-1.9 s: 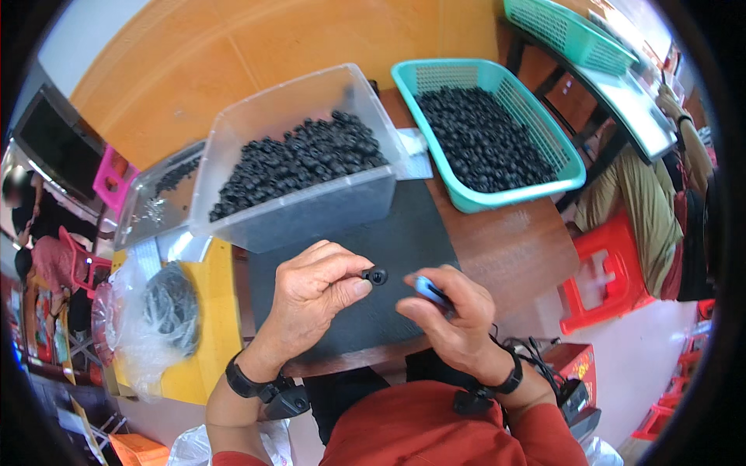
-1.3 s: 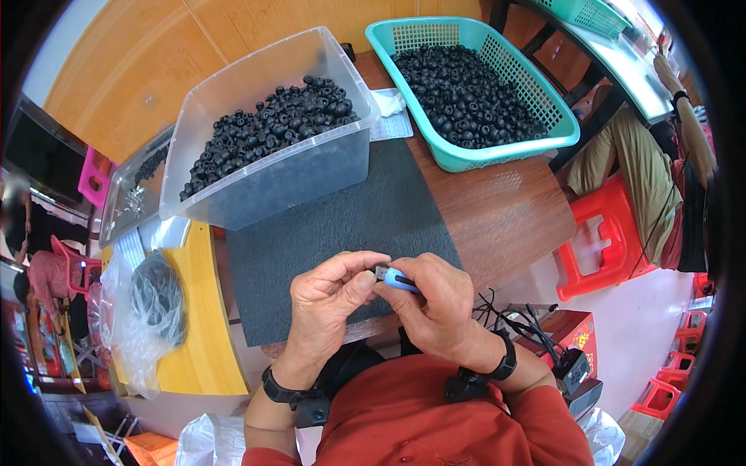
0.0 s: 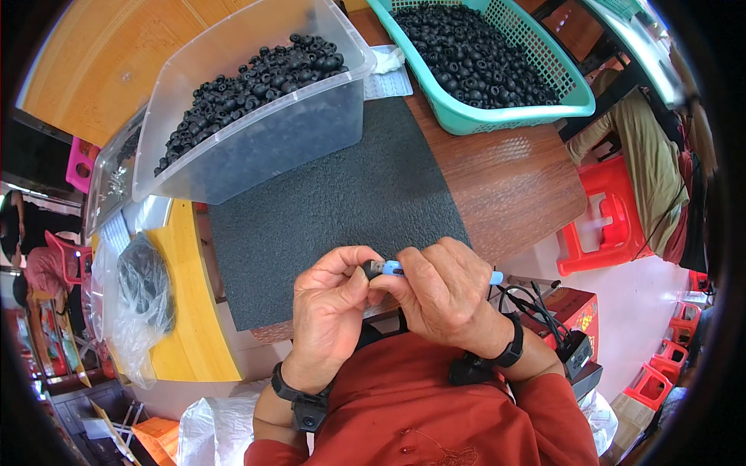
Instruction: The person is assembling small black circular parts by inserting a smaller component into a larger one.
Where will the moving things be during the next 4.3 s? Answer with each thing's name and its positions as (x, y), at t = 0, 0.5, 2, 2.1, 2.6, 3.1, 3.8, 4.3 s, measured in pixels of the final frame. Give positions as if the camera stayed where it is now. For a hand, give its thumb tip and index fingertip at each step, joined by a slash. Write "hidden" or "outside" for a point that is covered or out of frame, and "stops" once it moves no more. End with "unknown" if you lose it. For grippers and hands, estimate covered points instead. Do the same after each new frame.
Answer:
blue utility knife: (396, 269) (420, 253) (422, 247) (422, 246) (423, 247) (416, 243) (404, 264) (403, 268)
small black round part: hidden hidden hidden hidden (220, 114) (329, 241) (373, 266) (376, 269)
left hand: (361, 274)/(370, 254) (373, 264)/(382, 252) (245, 110)/(241, 100) (242, 111)/(238, 103) (212, 109)/(217, 105) (311, 248)/(323, 217) (365, 275)/(374, 250) (366, 274)/(378, 254)
right hand: (382, 274)/(408, 263) (402, 266)/(424, 254) (407, 254)/(424, 248) (406, 253)/(426, 247) (408, 255)/(427, 251) (402, 253)/(421, 249) (377, 281)/(403, 255) (383, 281)/(407, 260)

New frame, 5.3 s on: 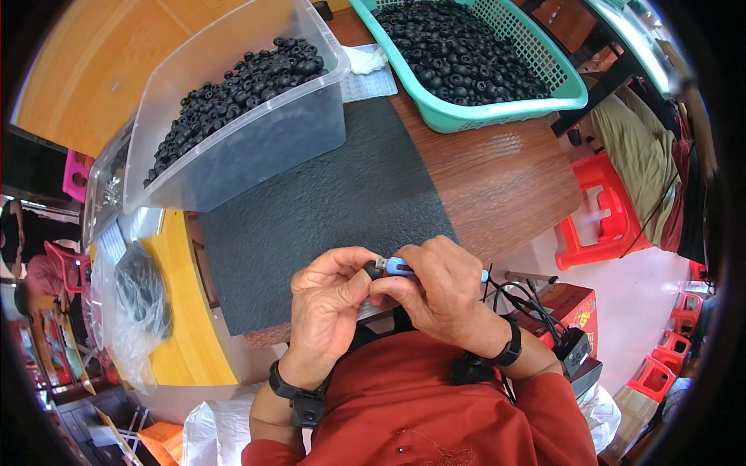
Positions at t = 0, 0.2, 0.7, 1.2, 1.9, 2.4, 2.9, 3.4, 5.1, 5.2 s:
blue utility knife: (401, 268) (401, 266) (409, 261) (432, 253) (427, 245) (426, 245) (424, 253) (370, 270) (399, 257) (401, 256)
small black round part: (372, 269) (376, 266) (387, 255) hidden hidden hidden hidden hidden hidden hidden
small black round part: hidden hidden hidden hidden hidden hidden (257, 232) (336, 273) (363, 266) (364, 266)
left hand: (366, 273)/(372, 254) (369, 270)/(376, 252) (381, 253)/(391, 243) (450, 50)/(413, 19) (195, 131)/(198, 115) (193, 124)/(191, 115) (245, 242)/(266, 216) (325, 281)/(335, 254) (362, 274)/(363, 252) (365, 273)/(364, 250)
right hand: (376, 284)/(402, 261) (380, 277)/(404, 257) (393, 267)/(417, 258) (409, 262)/(431, 259) (412, 253)/(431, 248) (411, 253)/(429, 250) (401, 263)/(420, 251) (343, 293)/(369, 263) (369, 279)/(397, 259) (370, 277)/(397, 258)

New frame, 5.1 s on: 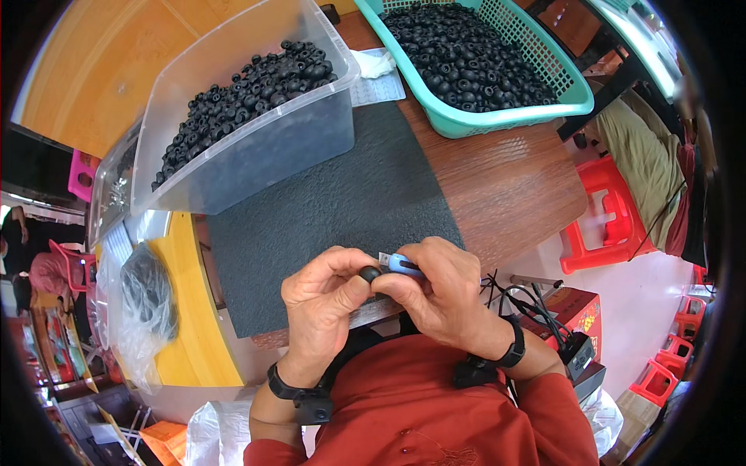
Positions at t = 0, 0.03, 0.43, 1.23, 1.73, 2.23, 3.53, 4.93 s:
blue utility knife: (406, 266) (407, 265) (425, 255) (427, 254) (422, 250) (423, 254) (383, 285) (438, 251)
small black round part: (369, 275) (371, 275) (400, 172) hidden hidden hidden hidden hidden
small black round part: hidden hidden hidden hidden hidden (191, 174) (346, 290) (391, 260)
left hand: (369, 283)/(369, 260) (372, 282)/(371, 259) (394, 180)/(396, 165) (196, 138)/(201, 126) (204, 130)/(209, 130) (188, 177)/(200, 156) (339, 301)/(343, 269) (389, 266)/(389, 241)
right hand: (376, 287)/(404, 268) (376, 285)/(404, 267) (402, 263)/(421, 259) (407, 262)/(423, 254) (405, 255)/(423, 252) (407, 264)/(424, 258) (357, 304)/(386, 278) (413, 261)/(430, 256)

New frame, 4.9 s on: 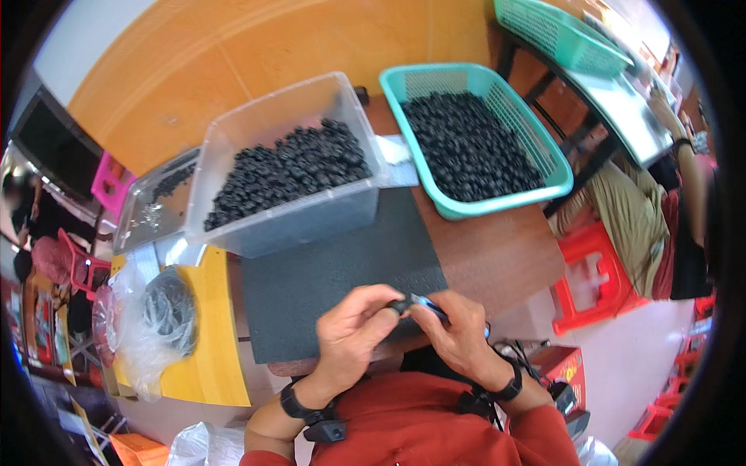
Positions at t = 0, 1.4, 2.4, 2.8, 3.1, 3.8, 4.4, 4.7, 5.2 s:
blue utility knife: (432, 306) (423, 315) (426, 315) (417, 310) (397, 312) (390, 314) (387, 317) (406, 322) (411, 322)
small black round part: hidden hidden (316, 259) (343, 296) (352, 308) (364, 315) (366, 319) (369, 315) (450, 187)
left hand: (396, 311)/(397, 294) (318, 192)/(320, 178) (310, 265)/(317, 241) (336, 304)/(348, 278) (346, 315)/(359, 292) (355, 317)/(368, 300) (358, 323)/(370, 308) (362, 317)/(373, 305) (448, 188)/(449, 179)
right hand: (413, 313)/(427, 310) (409, 321)/(427, 321) (412, 321)/(428, 318) (398, 318)/(414, 311) (375, 324)/(395, 312) (370, 327)/(391, 312) (377, 326)/(397, 315) (385, 331)/(408, 323) (398, 330)/(415, 323)

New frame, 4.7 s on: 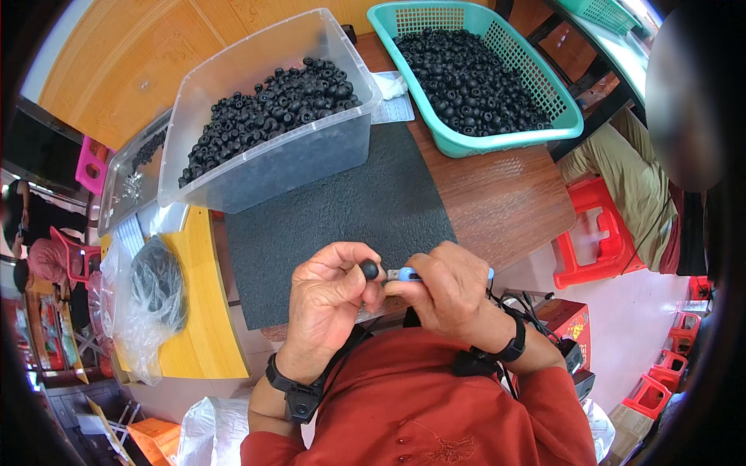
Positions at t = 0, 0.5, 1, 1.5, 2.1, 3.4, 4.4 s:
blue utility knife: (410, 275) (415, 274) (423, 265) (425, 266) (424, 266) (424, 266) (395, 277)
small black round part: (368, 269) (457, 118) hidden hidden hidden hidden hidden
small black round part: hidden hidden hidden hidden hidden (260, 130) (340, 288)
left hand: (360, 272)/(372, 256) (455, 118)/(455, 110) (298, 96)/(304, 87) (271, 137)/(266, 133) (298, 140)/(300, 125) (256, 131)/(264, 116) (335, 304)/(343, 269)
right hand: (388, 286)/(414, 276) (401, 284)/(419, 275) (408, 274)/(429, 272) (408, 275)/(430, 273) (408, 274)/(432, 273) (408, 276)/(428, 272) (366, 298)/(392, 270)

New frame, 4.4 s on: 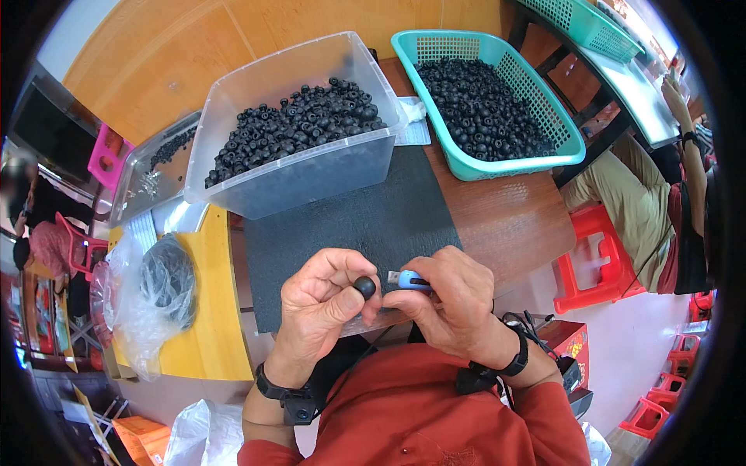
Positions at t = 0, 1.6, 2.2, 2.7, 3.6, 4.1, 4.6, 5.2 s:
blue utility knife: (413, 281) (416, 287) (414, 284) (415, 290) (426, 286) (453, 275) (435, 280) (429, 285)
small black round part: (364, 287) (385, 289) (390, 285) (396, 285) (405, 261) hidden hidden hidden
left hand: (359, 300)/(366, 271) (386, 297)/(387, 274) (392, 295)/(393, 273) (394, 289)/(397, 273) (408, 272)/(398, 254) (469, 138)/(474, 94) (292, 152)/(291, 142) (276, 138)/(277, 135)
right hand: (385, 299)/(411, 274) (392, 304)/(419, 279) (392, 300)/(417, 276) (397, 299)/(422, 284) (412, 295)/(428, 279) (436, 284)/(451, 277) (420, 288)/(434, 281) (414, 292)/(430, 285)

